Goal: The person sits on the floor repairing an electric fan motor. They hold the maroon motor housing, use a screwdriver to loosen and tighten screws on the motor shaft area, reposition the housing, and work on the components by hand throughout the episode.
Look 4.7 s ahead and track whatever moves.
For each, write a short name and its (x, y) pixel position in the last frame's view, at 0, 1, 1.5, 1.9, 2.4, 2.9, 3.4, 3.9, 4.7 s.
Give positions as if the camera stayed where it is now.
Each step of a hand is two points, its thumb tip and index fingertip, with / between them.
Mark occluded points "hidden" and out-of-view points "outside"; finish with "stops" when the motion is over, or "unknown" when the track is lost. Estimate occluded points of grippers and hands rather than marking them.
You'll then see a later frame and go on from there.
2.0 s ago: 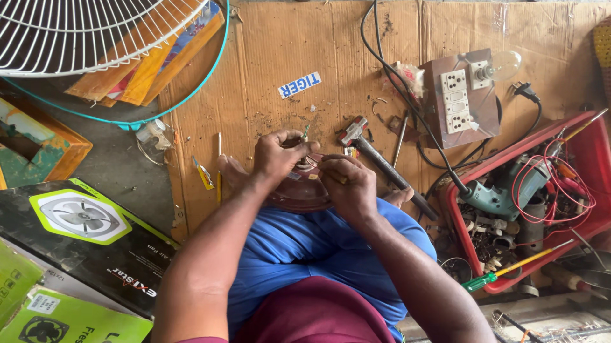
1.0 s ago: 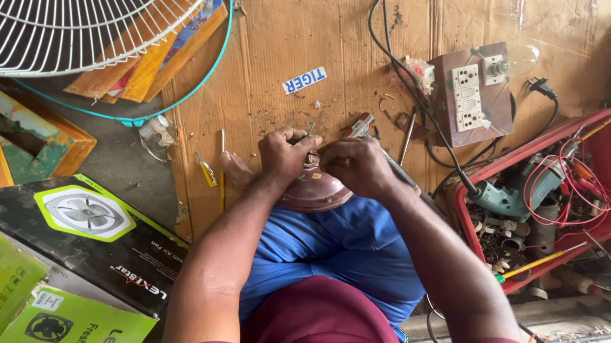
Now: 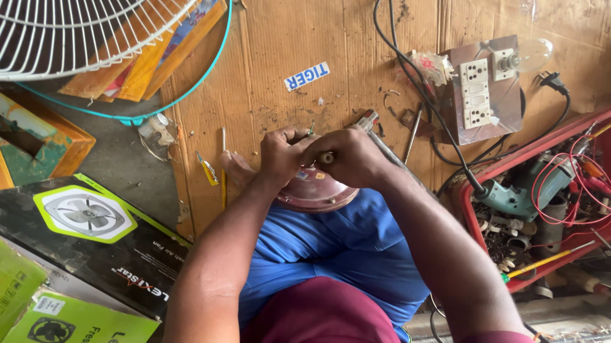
small yellow-handled screwdriver: (327, 157) (341, 146) (356, 146) (358, 149) (345, 130) (347, 127) (385, 95) (355, 124) (320, 147)
right hand: (320, 162)/(308, 160) (325, 152)/(329, 145) (338, 150)/(339, 143) (336, 149)/(338, 146) (335, 119)/(332, 130) (334, 134)/(340, 145) (363, 112)/(364, 105) (335, 147)/(339, 137) (313, 152)/(323, 147)

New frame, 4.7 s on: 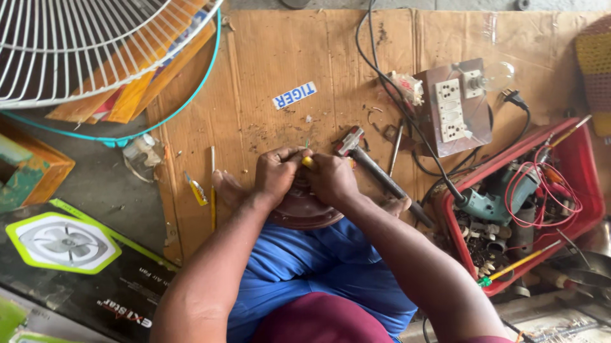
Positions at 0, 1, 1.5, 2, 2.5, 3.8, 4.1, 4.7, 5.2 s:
maroon fan motor housing: (305, 200) (301, 201) (304, 194) (301, 195) (299, 194) (293, 194) stops
small yellow-handled screwdriver: (307, 163) (312, 188) (356, 174) (366, 188) (319, 192) (310, 183) (311, 187) (311, 189) (307, 179)
left hand: (306, 152)/(307, 150) (302, 158)/(300, 148) (305, 169)/(300, 145) (302, 183)/(294, 142) (301, 181)/(289, 138) (297, 153)/(288, 148) (295, 153)/(284, 147) (296, 154)/(283, 147) (296, 157)/(285, 152)
right hand: (302, 168)/(310, 163) (315, 190)/(315, 190) (337, 185)/(340, 179) (374, 190)/(377, 186) (321, 190)/(317, 183) (309, 196)/(307, 181) (312, 192)/(310, 178) (309, 193)/(307, 176) (311, 193)/(301, 177)

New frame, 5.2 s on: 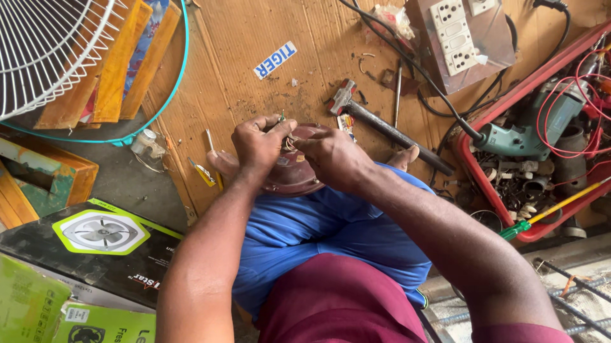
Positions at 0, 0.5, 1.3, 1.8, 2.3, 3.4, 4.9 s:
left hand: (292, 123)/(281, 120) (294, 121)/(282, 121) (296, 122)/(285, 119) (297, 124)/(286, 117) (291, 126)/(283, 118) (287, 127)/(295, 120) (284, 128)/(281, 127)
right hand: (309, 156)/(295, 141) (309, 149)/(304, 150) (314, 146)/(308, 145) (311, 149)/(305, 146) (301, 156)/(299, 146) (292, 132)/(293, 138) (277, 156)/(275, 149)

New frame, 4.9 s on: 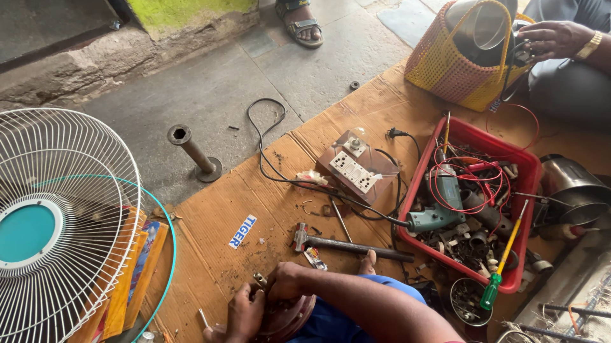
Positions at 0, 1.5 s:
left hand: (265, 281)/(263, 281) (258, 306)/(258, 301)
right hand: (265, 308)/(262, 302) (237, 277)/(245, 271)

